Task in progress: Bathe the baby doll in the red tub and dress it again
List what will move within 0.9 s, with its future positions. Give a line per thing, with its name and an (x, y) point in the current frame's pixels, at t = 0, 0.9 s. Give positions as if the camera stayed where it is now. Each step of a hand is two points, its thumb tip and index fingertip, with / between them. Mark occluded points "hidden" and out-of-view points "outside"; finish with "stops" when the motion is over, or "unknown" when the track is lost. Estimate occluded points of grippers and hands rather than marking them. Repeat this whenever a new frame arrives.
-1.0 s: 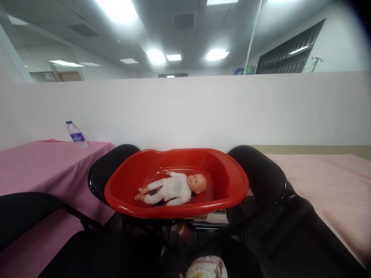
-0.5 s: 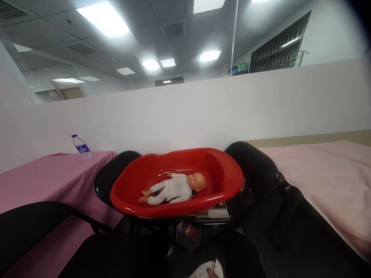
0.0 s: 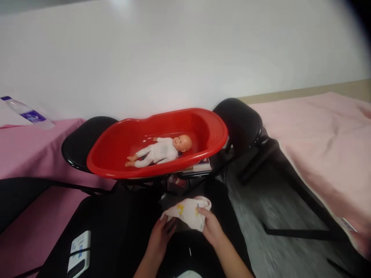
white patterned washcloth: (188, 212) (180, 210)
left hand: (168, 215)/(167, 213) (161, 208)/(156, 209)

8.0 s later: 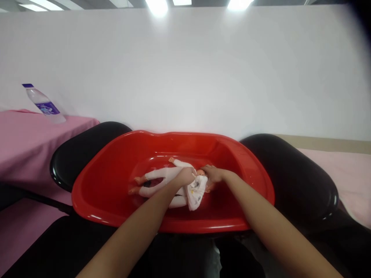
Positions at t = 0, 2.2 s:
white patterned washcloth: (196, 190) (184, 168)
left hand: (194, 175)/(197, 175) (190, 173)/(194, 166)

